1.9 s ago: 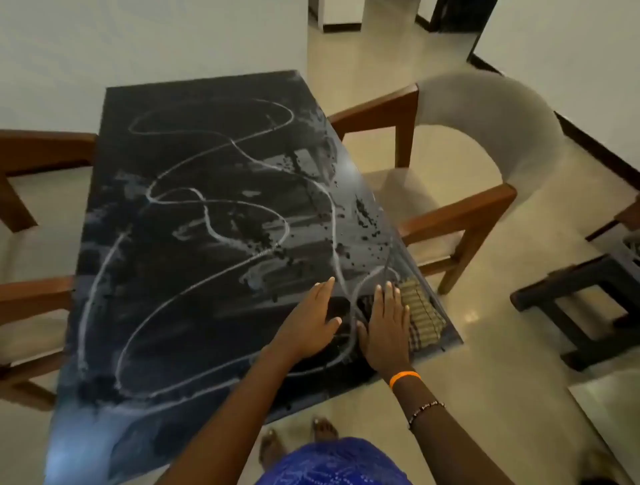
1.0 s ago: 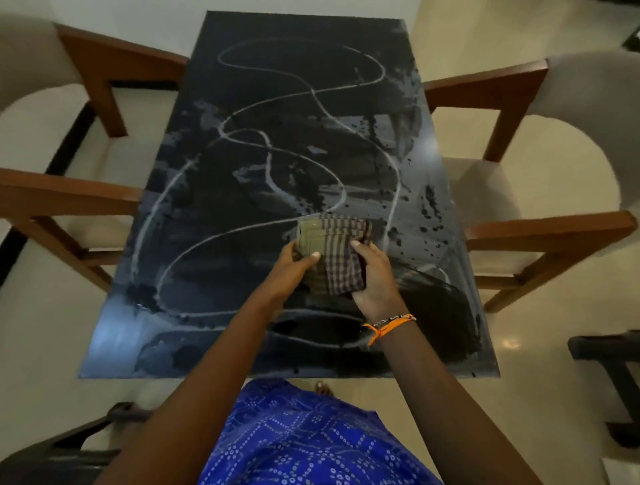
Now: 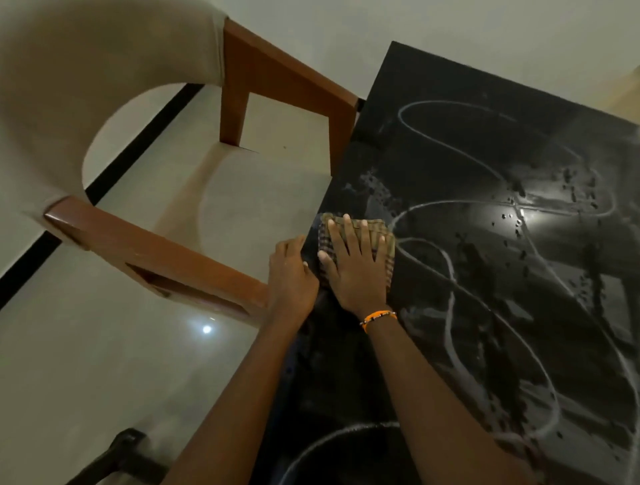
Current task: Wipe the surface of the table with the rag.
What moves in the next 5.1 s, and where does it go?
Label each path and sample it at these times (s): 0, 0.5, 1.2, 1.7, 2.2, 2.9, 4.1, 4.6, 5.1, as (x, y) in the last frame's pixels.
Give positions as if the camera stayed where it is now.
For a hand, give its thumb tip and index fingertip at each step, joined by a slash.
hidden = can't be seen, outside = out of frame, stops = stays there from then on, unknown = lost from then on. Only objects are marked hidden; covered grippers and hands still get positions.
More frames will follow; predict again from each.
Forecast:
checkered rag: (357, 250) (379, 185) (344, 209) (511, 271) (495, 239) outside outside (506, 291) (340, 206)
left hand: (300, 261)/(300, 233) (315, 235)/(314, 209) (302, 244)/(295, 205) (418, 287)/(424, 257) (444, 308)/(440, 275) (619, 404)/(614, 353) (612, 413)/(598, 355) (432, 325)/(425, 283) (290, 300)/(279, 275)
right hand: (321, 252)/(332, 222) (354, 187)/(362, 162) (313, 209)/(323, 182) (494, 273)/(505, 250) (463, 232)/(484, 207) outside outside (469, 280)/(494, 252) (307, 221)/(316, 207)

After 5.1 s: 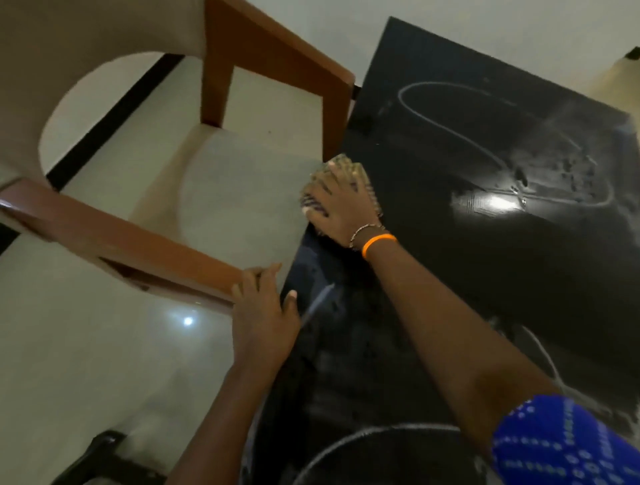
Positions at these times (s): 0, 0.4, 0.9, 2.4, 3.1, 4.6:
checkered rag: (342, 192) (340, 182) (338, 265) outside outside (327, 258)
left hand: (291, 295)/(278, 267) (263, 297)/(272, 281) (290, 293)/(291, 264) outside/(602, 452) outside/(606, 461) (245, 414)/(244, 381)
right hand: (307, 208)/(314, 193) (299, 204)/(315, 201) (296, 283)/(300, 244) outside outside (293, 268)/(302, 237)

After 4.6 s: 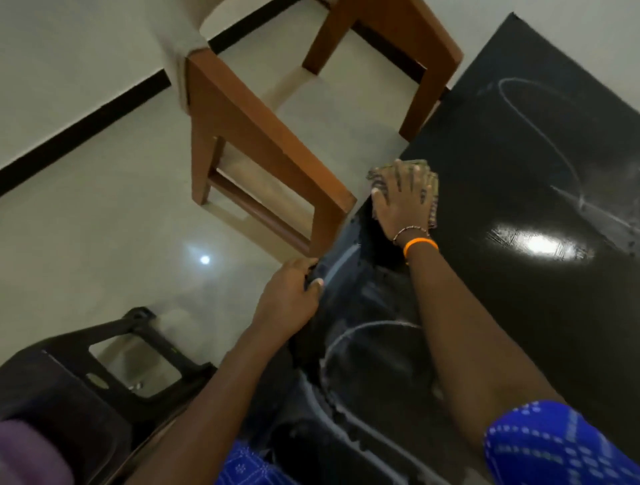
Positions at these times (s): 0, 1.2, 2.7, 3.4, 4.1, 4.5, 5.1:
checkered rag: (404, 193) (314, 286) (477, 354) outside outside (381, 344) (350, 234)
left hand: (320, 276)/(320, 257) (260, 268)/(272, 248) (421, 376)/(437, 349) outside outside/(525, 459) (308, 381)/(319, 343) (195, 344)/(209, 314)
right hand: (376, 190)/(386, 172) (268, 310)/(277, 284) (449, 353)/(463, 315) (639, 484)/outside (533, 471)/(561, 449) (342, 344)/(367, 306) (307, 243)/(322, 246)

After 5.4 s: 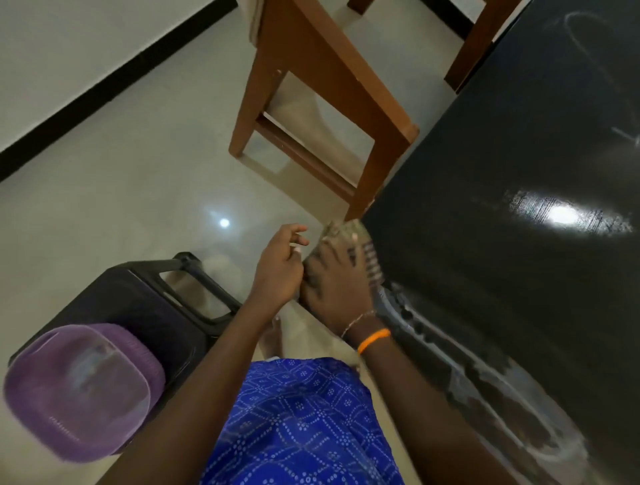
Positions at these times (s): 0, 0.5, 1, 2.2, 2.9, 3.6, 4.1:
checkered rag: (346, 255) (405, 269) (523, 349) (465, 345) outside (607, 405) outside
left hand: (293, 246)/(306, 226) (334, 262)/(333, 232) (348, 270)/(346, 235) (404, 321)/(425, 296) (492, 404)/(516, 376) (527, 427)/(547, 408) (554, 471)/(570, 451)
right hand: (300, 282)/(307, 271) (380, 272)/(399, 237) (490, 329)/(518, 314) (434, 327)/(465, 307) (622, 474)/outside (586, 399)/(603, 368) outside

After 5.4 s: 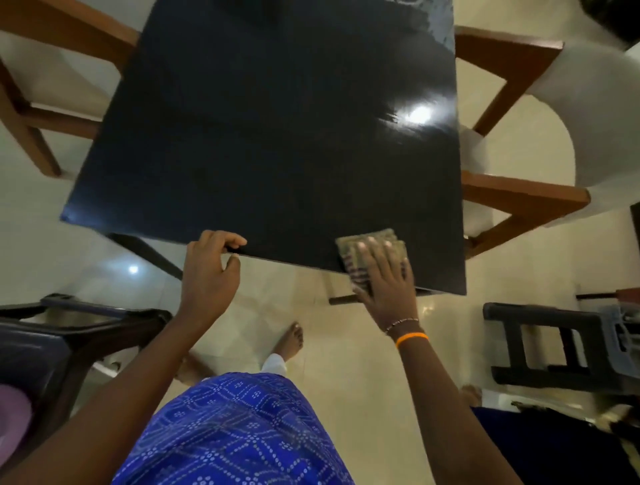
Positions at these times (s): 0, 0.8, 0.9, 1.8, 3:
checkered rag: (372, 258) (102, 209) (86, 200) (141, 62) (317, 157)
left hand: (232, 255)/(242, 238) (16, 271)/(27, 254) (10, 262)/(23, 248) (57, 192)/(86, 198) (137, 235)/(154, 243)
right hand: (352, 283)/(364, 245) (86, 248)/(59, 201) (59, 240)/(52, 211) (110, 79)/(122, 78) (295, 149)/(313, 129)

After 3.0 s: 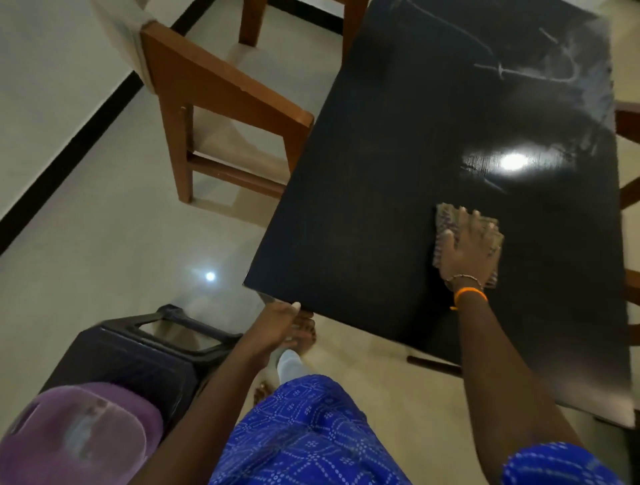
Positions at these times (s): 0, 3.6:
checkered rag: (467, 244) (252, 288)
left hand: (303, 308)/(311, 314) (211, 349)/(215, 348)
right hand: (447, 234)/(463, 213) (247, 310)/(219, 290)

